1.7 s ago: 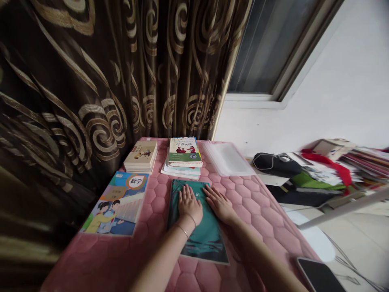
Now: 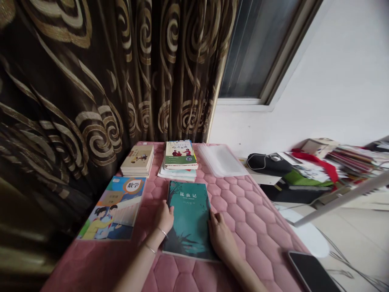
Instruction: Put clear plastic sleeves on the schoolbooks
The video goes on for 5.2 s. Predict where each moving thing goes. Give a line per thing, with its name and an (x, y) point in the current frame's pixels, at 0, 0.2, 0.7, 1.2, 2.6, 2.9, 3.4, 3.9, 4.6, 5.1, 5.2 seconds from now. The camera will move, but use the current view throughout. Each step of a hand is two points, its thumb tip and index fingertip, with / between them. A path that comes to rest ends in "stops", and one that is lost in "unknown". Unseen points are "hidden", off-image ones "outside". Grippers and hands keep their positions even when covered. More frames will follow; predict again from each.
clear plastic book sleeve: (190, 219) (189, 217) (192, 217) (196, 220) (192, 221) (192, 223) (192, 222) (192, 223) (193, 223) (189, 189) (189, 180)
left hand: (170, 207)/(169, 202) (171, 204)/(171, 207) (172, 205)/(170, 204) (174, 204)/(173, 212) (162, 232)/(157, 223) (160, 239)/(162, 226) (162, 248)/(168, 231) (166, 247)/(171, 240) (159, 239)/(167, 238) (157, 196)/(157, 193) (161, 195)/(159, 191)
right hand: (212, 219)/(206, 210) (212, 220)/(206, 210) (210, 217)/(211, 208) (212, 219)/(208, 218) (209, 245)/(204, 242) (214, 246)/(206, 239) (215, 251)/(205, 238) (218, 252)/(208, 243) (223, 249)/(211, 240) (226, 187)/(219, 189) (220, 173)/(214, 175)

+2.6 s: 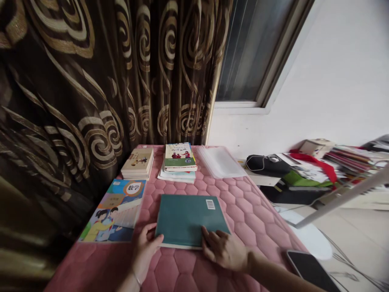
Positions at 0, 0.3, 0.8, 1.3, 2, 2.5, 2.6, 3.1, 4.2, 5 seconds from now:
clear plastic book sleeve: (191, 221) (191, 223) (192, 223) (192, 223) (192, 223) (188, 191) (188, 181) (181, 175) (183, 180) (182, 180)
left hand: (162, 234)/(158, 224) (160, 240)/(162, 227) (162, 250)/(168, 233) (166, 249)/(171, 241) (159, 240)/(167, 239) (157, 198)/(157, 196) (161, 197)/(159, 193) (162, 199)/(161, 197) (162, 198)/(164, 198) (174, 239)/(179, 228)
right hand: (208, 246)/(203, 243) (213, 247)/(206, 240) (214, 251)/(205, 239) (217, 252)/(208, 243) (222, 249)/(211, 241) (224, 188)/(218, 190) (218, 175)/(213, 176) (200, 159)/(198, 162) (215, 251)/(205, 234) (217, 228)/(211, 229)

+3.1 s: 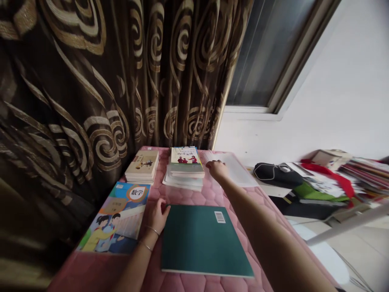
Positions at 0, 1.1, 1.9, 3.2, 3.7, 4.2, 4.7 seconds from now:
clear plastic book sleeve: (187, 180) (191, 187) (191, 189) (190, 183) (193, 187) (191, 192) (192, 191)
left hand: (167, 206)/(166, 204) (167, 205)/(169, 205) (182, 257)/(188, 243) (171, 181)/(172, 183) (175, 196)/(173, 183) (172, 202)/(170, 186) (176, 207)/(172, 187)
right hand: (209, 165)/(206, 167) (228, 274)/(215, 252) (230, 247)/(223, 247) (182, 221)/(179, 208) (185, 223)/(179, 208) stops

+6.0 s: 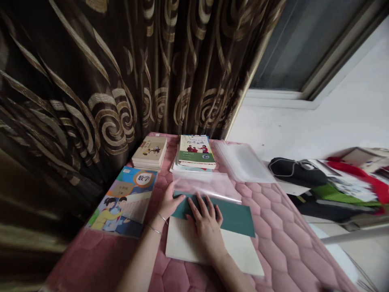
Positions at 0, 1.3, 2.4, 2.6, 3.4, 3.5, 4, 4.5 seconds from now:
left hand: (186, 196)/(182, 179) (182, 190)/(178, 179) stops
right hand: (192, 214)/(188, 200) (234, 197)/(242, 188) (236, 201)/(240, 203) (236, 201)/(239, 203) (246, 201)/(249, 209) stops

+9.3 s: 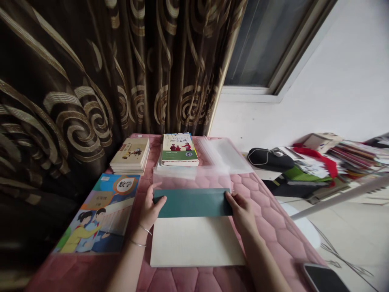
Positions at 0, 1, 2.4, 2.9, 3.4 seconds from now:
right hand: (227, 193)/(230, 200) (227, 194)/(229, 201) (225, 197)/(223, 198) (224, 197)/(222, 199) unknown

